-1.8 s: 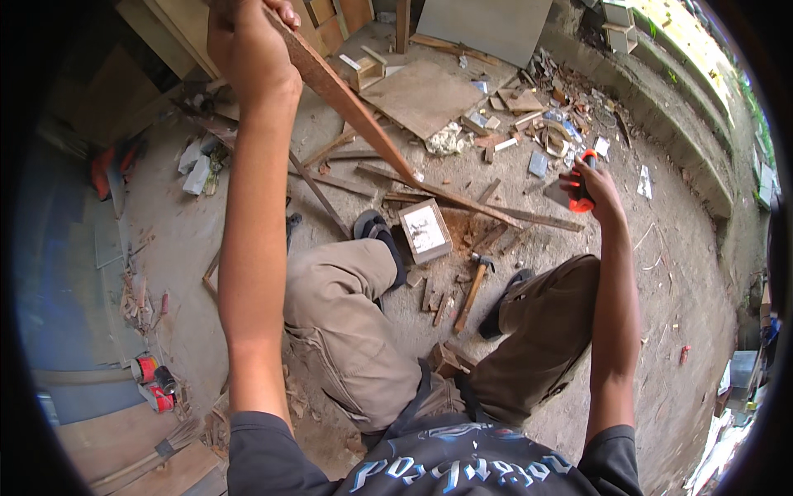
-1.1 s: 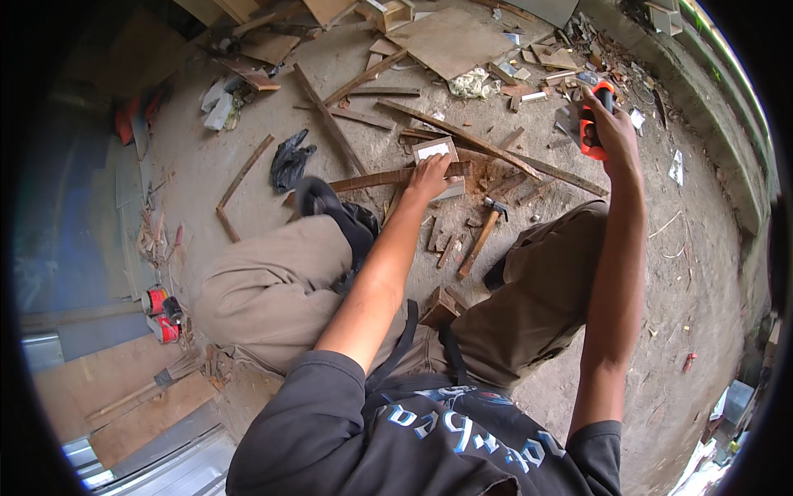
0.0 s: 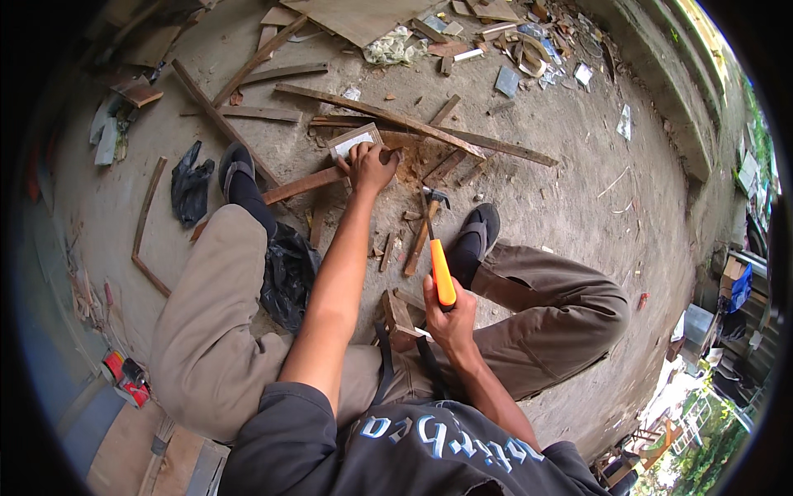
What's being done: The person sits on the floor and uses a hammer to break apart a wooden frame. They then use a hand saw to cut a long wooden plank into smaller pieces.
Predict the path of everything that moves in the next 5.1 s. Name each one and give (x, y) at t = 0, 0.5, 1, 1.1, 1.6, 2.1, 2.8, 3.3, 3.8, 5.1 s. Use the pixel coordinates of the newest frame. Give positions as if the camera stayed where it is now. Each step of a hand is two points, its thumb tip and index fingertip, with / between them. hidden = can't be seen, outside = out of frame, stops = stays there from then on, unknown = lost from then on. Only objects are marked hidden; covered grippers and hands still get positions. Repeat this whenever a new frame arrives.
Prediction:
hand saw with orange handle: (436, 246) (425, 252) (432, 245) (426, 245) (426, 222) (432, 239) (425, 211) (419, 197) (421, 224) (426, 253)
left hand: (396, 157)/(386, 154) (391, 155)/(380, 151) (396, 153)/(381, 151) (397, 153)/(381, 152) (398, 149)/(382, 149) (397, 165)/(386, 148) (397, 165)/(385, 147) (390, 162)/(383, 146) (383, 143)/(379, 134) (394, 164)/(378, 154)
right hand: (427, 282)/(433, 288) (419, 294)/(425, 302) (429, 284)/(431, 292) (423, 289)/(423, 289) (425, 265)/(425, 270) (439, 289)/(438, 298) (433, 256)/(435, 269) (418, 233)/(426, 240) (417, 263)/(425, 270) (421, 294)/(434, 311)

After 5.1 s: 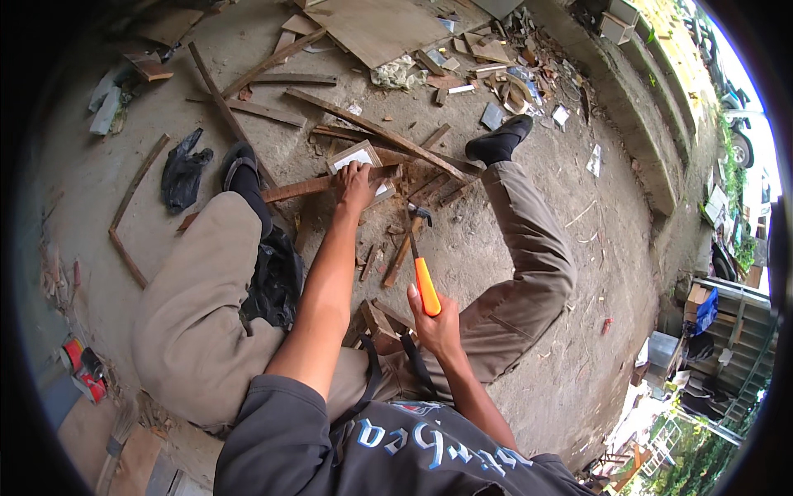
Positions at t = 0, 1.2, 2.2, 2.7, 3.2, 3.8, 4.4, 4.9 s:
hand saw with orange handle: (418, 254) (411, 218) (428, 246) (424, 247) (451, 245) (449, 238) (457, 259) (452, 239)
long reddish-brown wooden plank: (295, 190) (294, 183) (329, 215) (321, 211) (325, 214) stops
left hand: (383, 179)/(369, 168) (375, 167)/(358, 158) (387, 188)/(378, 178) (383, 191)/(377, 177) (389, 165)/(384, 181) (372, 169)/(358, 157) (376, 159)/(375, 168) (372, 157)/(373, 174)
right hand: (411, 291)/(420, 311) (404, 259)/(406, 265) (422, 289)/(422, 291) (419, 293)/(419, 295) (454, 277)/(462, 293) (452, 268)/(461, 282) (460, 290)/(462, 290) (459, 269)/(461, 275)

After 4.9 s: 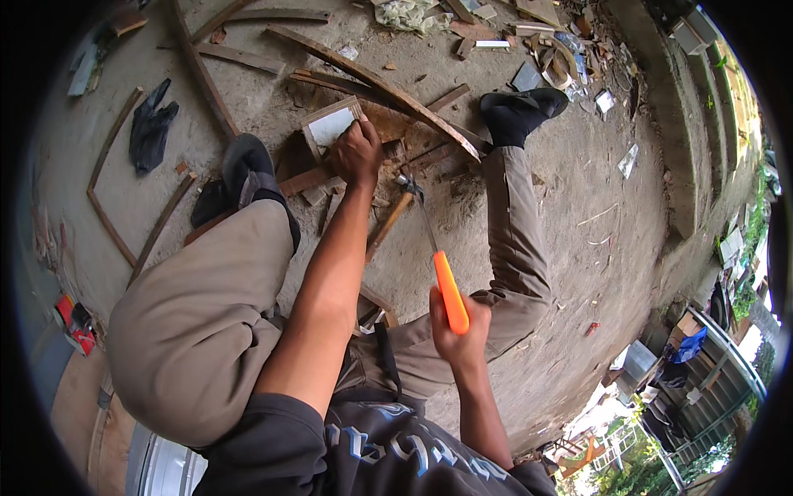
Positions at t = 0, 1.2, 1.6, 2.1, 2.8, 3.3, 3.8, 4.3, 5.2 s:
hand saw with orange handle: (437, 250) (416, 206) (407, 172) (409, 194) (400, 206) (402, 210) (410, 202) (412, 194) (414, 202)
long reddish-brown wooden plank: (304, 182) (304, 179) (304, 177) (299, 178) (289, 168) (288, 165) (286, 161) (292, 164) (295, 163)
left hand: (363, 117)/(364, 135) (371, 123)/(369, 139) (364, 121)/(362, 137) (363, 116)/(357, 135) (361, 110)/(352, 113) (358, 114)/(342, 107) (367, 105)/(352, 120) (362, 109)/(349, 98) (364, 106)/(360, 102)
right hand: (436, 292)/(438, 296) (411, 259)/(418, 271) (402, 230)/(408, 233) (403, 258)/(409, 249) (386, 269)/(390, 266) (380, 275)/(382, 267) (385, 261)/(392, 269) (404, 251)/(410, 264) (407, 259)/(412, 272)

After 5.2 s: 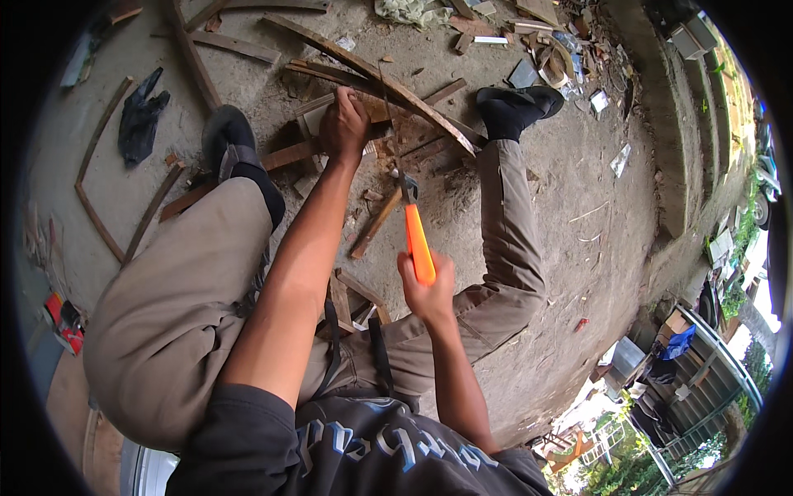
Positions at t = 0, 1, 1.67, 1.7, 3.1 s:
hand saw with orange handle: (408, 196) (400, 175) (379, 170) (381, 171) (397, 199)
long reddish-brown wooden plank: (285, 157) (281, 150) (269, 147) (268, 145) (275, 182)
left hand: (356, 99)/(352, 94) (345, 88)/(341, 92) (347, 122)/(348, 97) (343, 120)/(345, 96) (357, 123)/(336, 103)
right hand: (401, 254)/(407, 267) (393, 227)/(402, 238) (367, 234)/(377, 232) (368, 235)/(377, 232) (389, 244)/(399, 264)

